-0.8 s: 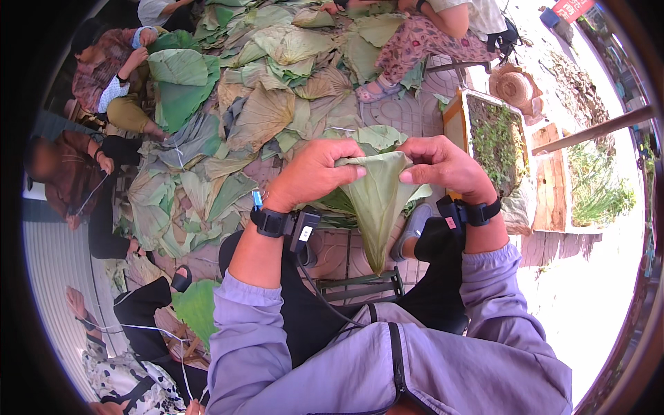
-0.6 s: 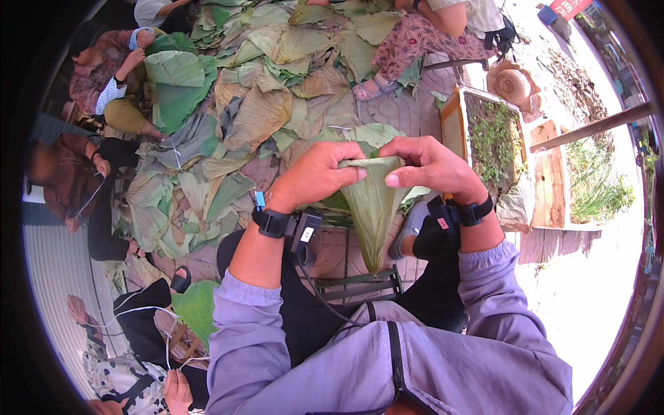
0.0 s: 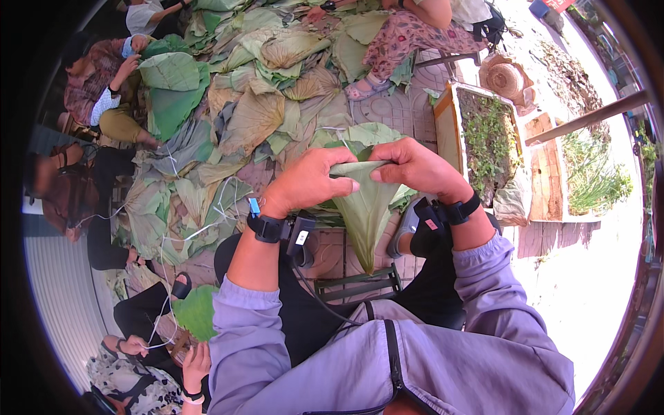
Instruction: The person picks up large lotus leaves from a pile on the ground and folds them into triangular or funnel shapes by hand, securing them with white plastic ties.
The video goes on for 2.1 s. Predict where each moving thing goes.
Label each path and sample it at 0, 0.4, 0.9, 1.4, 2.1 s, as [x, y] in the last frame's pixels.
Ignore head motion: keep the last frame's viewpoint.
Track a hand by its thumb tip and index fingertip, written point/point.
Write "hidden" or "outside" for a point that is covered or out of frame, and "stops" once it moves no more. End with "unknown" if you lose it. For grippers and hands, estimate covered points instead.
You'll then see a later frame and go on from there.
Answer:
right hand: [375, 178]/[375, 175] [368, 178]/[375, 175] [364, 169]/[375, 173] [370, 170]/[371, 176] [363, 166]/[363, 172]

